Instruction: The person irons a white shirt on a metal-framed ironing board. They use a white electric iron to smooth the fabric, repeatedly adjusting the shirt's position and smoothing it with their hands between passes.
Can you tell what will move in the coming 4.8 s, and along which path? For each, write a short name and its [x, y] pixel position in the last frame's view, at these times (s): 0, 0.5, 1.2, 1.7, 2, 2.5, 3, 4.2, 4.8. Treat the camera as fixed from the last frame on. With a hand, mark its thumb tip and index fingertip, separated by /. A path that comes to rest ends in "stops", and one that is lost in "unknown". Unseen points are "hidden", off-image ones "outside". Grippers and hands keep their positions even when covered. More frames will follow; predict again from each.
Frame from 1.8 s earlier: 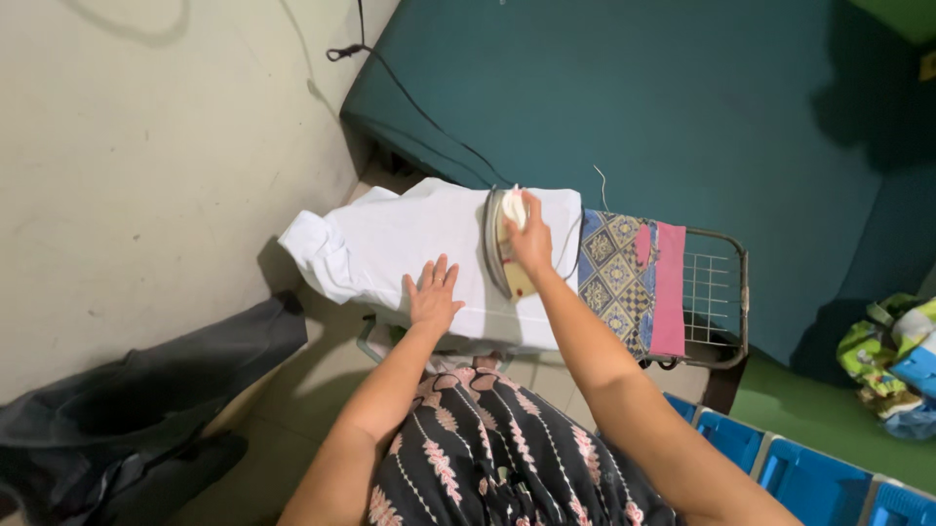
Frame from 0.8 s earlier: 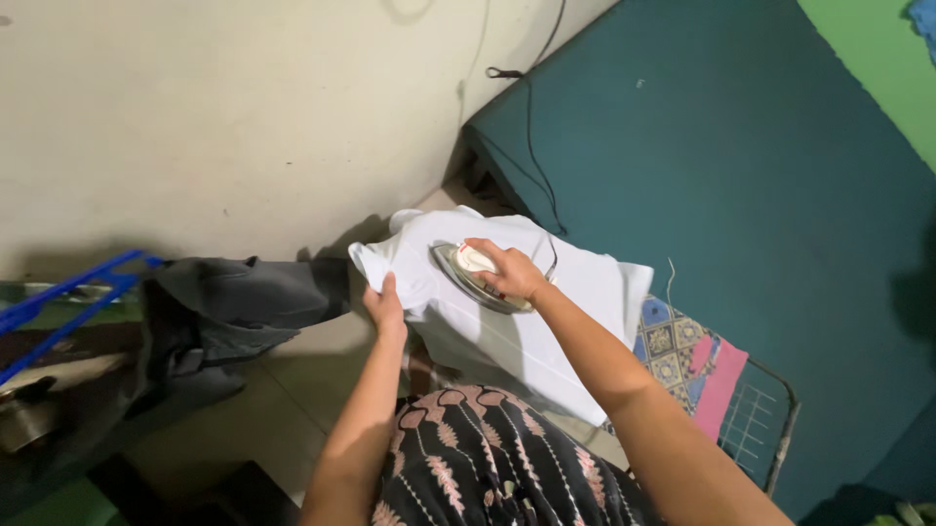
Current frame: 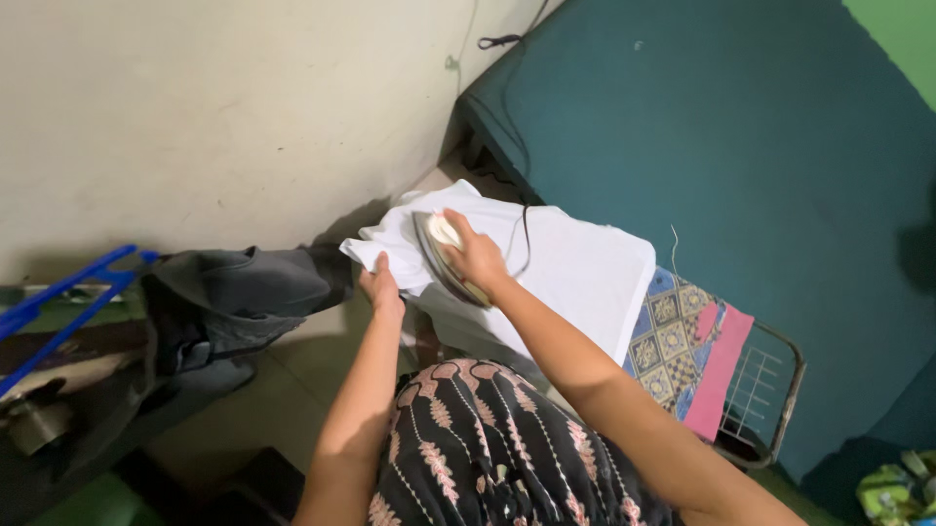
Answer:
white electric iron: [449, 257] [465, 253] [541, 253] [624, 284] [653, 300] [574, 305] [586, 270] [781, 318] [781, 318]
white shirt: [512, 281] [508, 266] [511, 262] [529, 257] stops
left hand: [383, 254]/[379, 249] [384, 248]/[380, 244] [457, 253]/[440, 223] [497, 291]/[497, 257] [497, 293]/[498, 259] [463, 245]/[470, 231] [477, 230]/[482, 220] [545, 302]/[544, 299] [543, 323]/[539, 320]
right hand: [445, 249]/[448, 213] [460, 247]/[462, 214] [526, 242]/[543, 211] [602, 275]/[624, 250] [628, 286]/[654, 264] [534, 313]/[532, 278] [538, 267]/[557, 238] [610, 331]/[625, 318] [604, 332]/[622, 309]

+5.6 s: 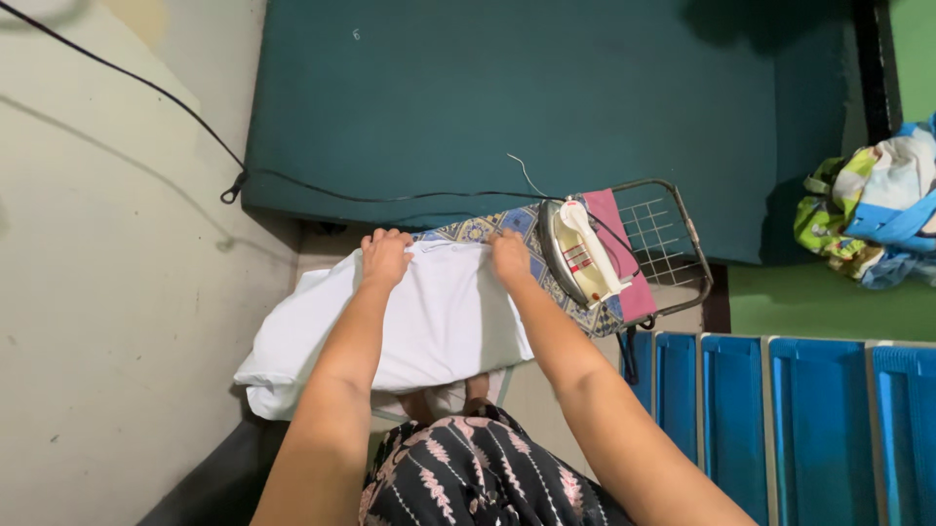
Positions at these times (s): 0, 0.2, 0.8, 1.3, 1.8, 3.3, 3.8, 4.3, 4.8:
white electric iron: [579, 253] [579, 253] [579, 253] [579, 253] [568, 247] [497, 312] [492, 271] [447, 324] [415, 298]
white shirt: [398, 321] [400, 319] [400, 318] [401, 317] [398, 313] [391, 318] [389, 318] [386, 326] [374, 328]
left hand: [411, 257]/[410, 246] [411, 253]/[410, 250] [407, 247]/[402, 249] [398, 253]/[392, 250] [414, 259]/[400, 249] [396, 260]/[385, 253] [394, 258]/[383, 254] [390, 268]/[378, 265] [350, 263]/[348, 260]
right hand: [495, 255]/[489, 240] [501, 257]/[511, 250] [517, 248]/[521, 252] [519, 255]/[514, 243] [560, 240]/[580, 225] [494, 298]/[517, 271] [484, 252]/[504, 223] [429, 305]/[448, 274] [406, 278]/[430, 250]

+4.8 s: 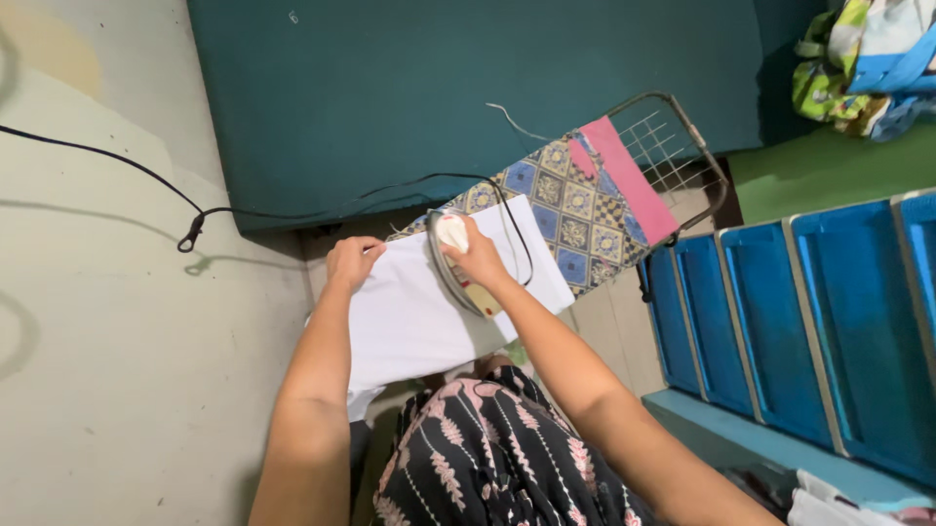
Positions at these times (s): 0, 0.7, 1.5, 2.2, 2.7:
white electric iron: [459, 263] [450, 274] [453, 321] [432, 300] [407, 285]
left hand: [384, 249]/[380, 247] [378, 249]/[374, 251] [372, 274]/[362, 273] [351, 264]/[348, 265] [350, 262]/[347, 262]
right hand: [441, 248]/[456, 215] [431, 258]/[445, 227] [434, 314]/[443, 279] [416, 282]/[431, 252] [387, 268]/[399, 238]

